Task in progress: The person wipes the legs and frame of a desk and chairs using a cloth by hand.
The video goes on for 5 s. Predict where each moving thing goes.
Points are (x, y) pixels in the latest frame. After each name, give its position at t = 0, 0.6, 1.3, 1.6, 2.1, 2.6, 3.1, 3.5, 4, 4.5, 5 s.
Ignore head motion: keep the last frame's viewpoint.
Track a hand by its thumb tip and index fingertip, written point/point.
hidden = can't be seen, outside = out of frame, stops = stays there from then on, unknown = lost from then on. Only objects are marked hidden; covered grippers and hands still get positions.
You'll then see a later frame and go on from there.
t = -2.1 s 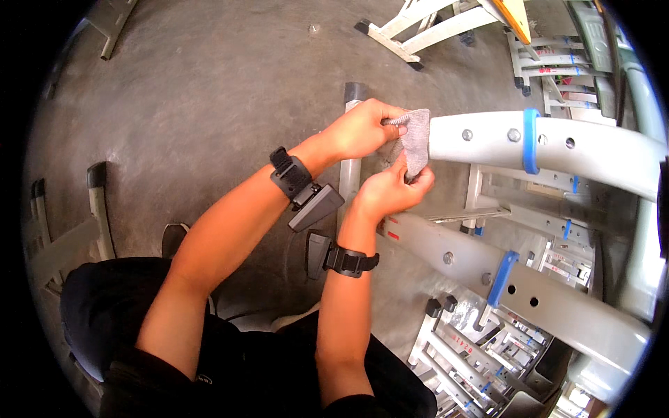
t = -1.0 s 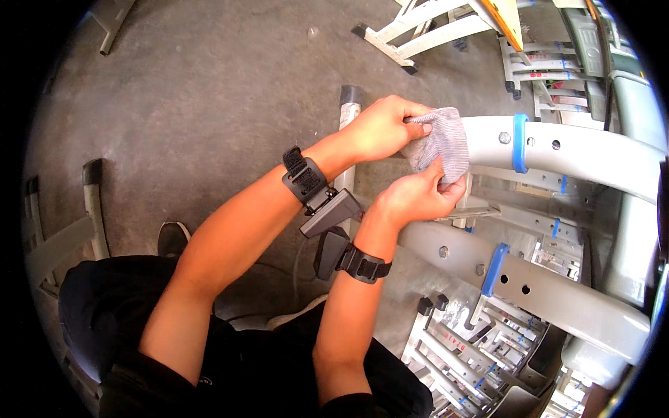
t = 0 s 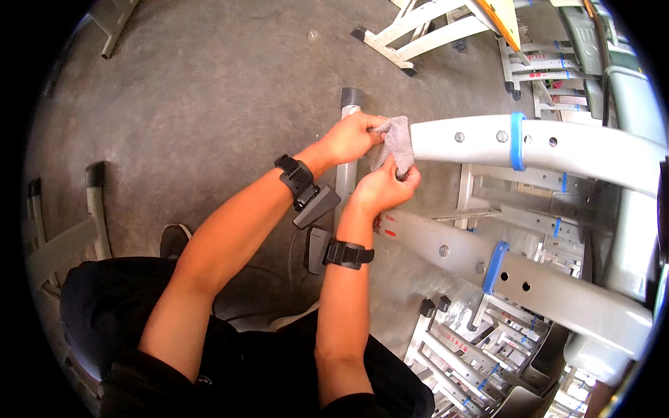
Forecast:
grey cleaning cloth: (397, 144) (366, 146) (361, 148) (364, 146) (358, 151) (350, 156) (328, 165) (360, 163) (352, 168) (351, 162) (342, 173)
left hand: (382, 137)/(394, 133) (353, 147)/(361, 142) (352, 149)/(356, 143) (353, 148)/(365, 139) (348, 148)/(356, 140) (337, 156)/(342, 152) (320, 161)/(320, 162) (358, 166)/(352, 165) (354, 171)/(340, 169) (355, 170)/(341, 167) (342, 182)/(330, 179)
right hand: (392, 155)/(401, 158) (365, 159)/(369, 167) (356, 152)/(358, 163) (360, 153)/(365, 162) (348, 157)/(359, 160) (343, 164)/(353, 168) (318, 180)/(333, 172) (340, 179)/(374, 162) (338, 183)/(357, 161) (345, 178)/(354, 162) (337, 183)/(343, 172)

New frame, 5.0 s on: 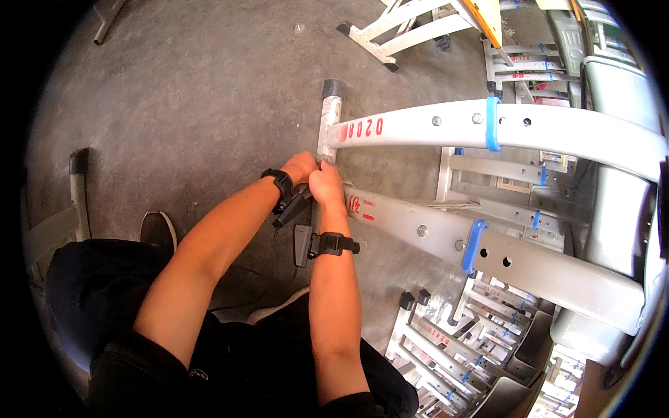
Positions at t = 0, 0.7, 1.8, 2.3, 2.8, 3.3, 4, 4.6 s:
grey cleaning cloth: (322, 163) (328, 154) (308, 186) (321, 201) (329, 216) stops
left hand: (321, 172)/(309, 170) (328, 161)/(314, 159) (295, 192)/(286, 189) (314, 208)/(307, 202) (326, 221)/(312, 215) (325, 224)/(311, 222) (325, 218)/(312, 217) (315, 223)/(309, 221)
right hand: (317, 172)/(323, 162) (318, 166)/(335, 153) (288, 193)/(302, 186) (320, 216)/(324, 207) (328, 218)/(338, 212) stops

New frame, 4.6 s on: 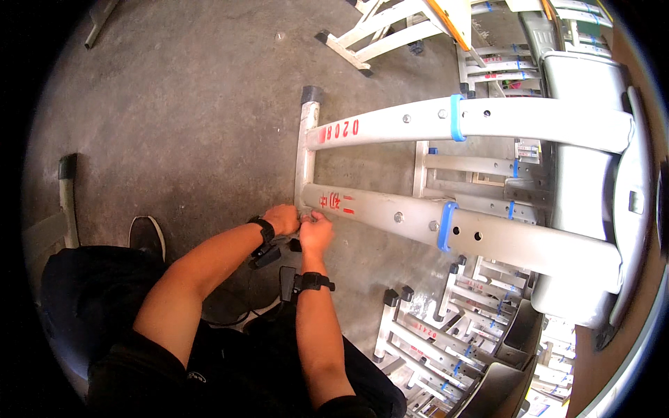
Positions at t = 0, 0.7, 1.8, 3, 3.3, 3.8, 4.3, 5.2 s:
grey cleaning cloth: (305, 216) (282, 214) (279, 197) (406, 215) (383, 177) (364, 186) (369, 190) (435, 193)
left hand: (296, 223)/(289, 221) (289, 209)/(275, 204) (291, 191)/(277, 183) (390, 228)/(414, 212) (380, 215)/(402, 196) (355, 210)/(383, 192) (357, 203)/(384, 187) (424, 193)/(442, 188)
right hand: (305, 215)/(313, 212) (294, 194)/(288, 199) (307, 169)/(301, 191) (410, 228)/(414, 224) (375, 215)/(388, 203) (362, 206)/(368, 197) (357, 201)/(364, 189) (428, 195)/(432, 191)

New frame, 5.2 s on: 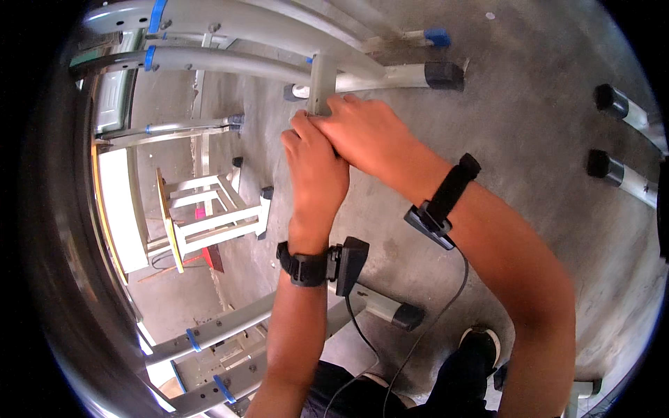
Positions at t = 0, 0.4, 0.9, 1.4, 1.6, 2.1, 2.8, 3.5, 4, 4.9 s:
grey cleaning cloth: (326, 117) (317, 61) (320, 88) (318, 199) (319, 243) (317, 272) (325, 115) (317, 179) (312, 222) hidden
left hand: (331, 149)/(305, 113) (332, 92)/(311, 65) (336, 109)/(308, 92) (335, 215)/(314, 200) (336, 261)/(313, 244) (334, 282)/(315, 274) (335, 119)/(322, 115) (330, 131)/(315, 122) (332, 242)/(314, 234) (326, 312)/(330, 308)
right hand: (333, 135)/(325, 126) (335, 77)/(330, 72) (331, 100)/(315, 82) (328, 210)/(311, 192) (324, 259)/(311, 243) (325, 284)/(311, 271) (326, 108)/(317, 104) (315, 120)/(317, 114) (318, 236)/(318, 228) (330, 306)/(321, 294)

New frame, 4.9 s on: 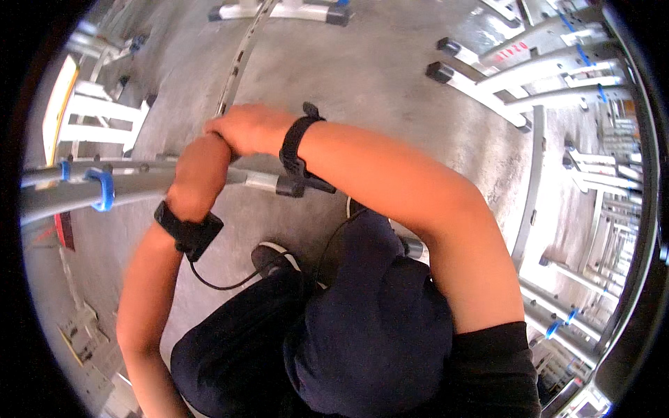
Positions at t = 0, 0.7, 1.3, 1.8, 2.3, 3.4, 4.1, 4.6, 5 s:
grey cleaning cloth: hidden hidden (241, 168) (269, 129) (312, 92) (319, 6) (310, 20) stops
left hand: (217, 158)/(221, 155) (224, 172)/(228, 168) (217, 184)/(218, 176) (256, 155)/(250, 143) (313, 110)/(299, 101) (313, 19)/(312, 4) (306, 33)/(303, 23) (307, 29)/(304, 23) (303, 29)/(305, 22)
right hand: (226, 143)/(216, 137) (245, 180)/(235, 162) (260, 168)/(246, 160) (281, 115)/(264, 112) (323, 84)/(309, 81) (330, 9)/(324, 0) (318, 21)/(315, 15) (318, 24)/(315, 23) (322, 22)/(319, 24)

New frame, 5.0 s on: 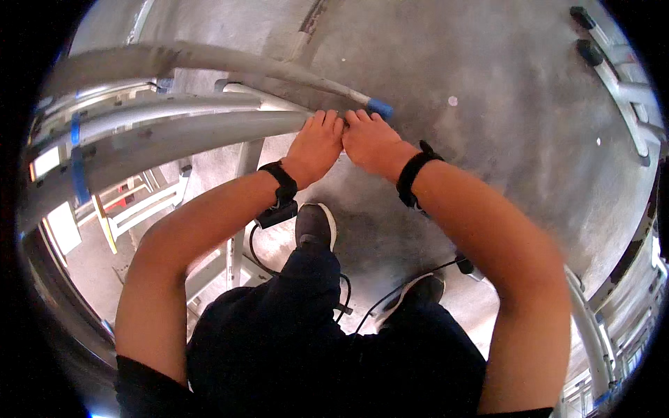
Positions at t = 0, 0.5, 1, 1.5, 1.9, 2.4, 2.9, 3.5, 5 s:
grey cleaning cloth: (345, 123) (349, 144) (333, 147) (355, 149) (336, 151) (323, 141) (347, 148) (339, 144) (271, 141)
left hand: (329, 146)/(335, 130) (339, 158)/(329, 144) (327, 150)/(338, 152) (356, 177)/(362, 173) (342, 165)/(345, 159) (333, 163)/(338, 157) (348, 170)/(354, 168) (347, 170)/(353, 166) (265, 163)/(252, 161)
right hand: (354, 143)/(354, 136) (371, 151)/(368, 130) (345, 151)/(348, 141) (358, 176)/(359, 161) (350, 157)/(344, 140) (335, 149)/(331, 137) (353, 164)/(352, 152) (339, 156)/(335, 142) (294, 139)/(289, 114)

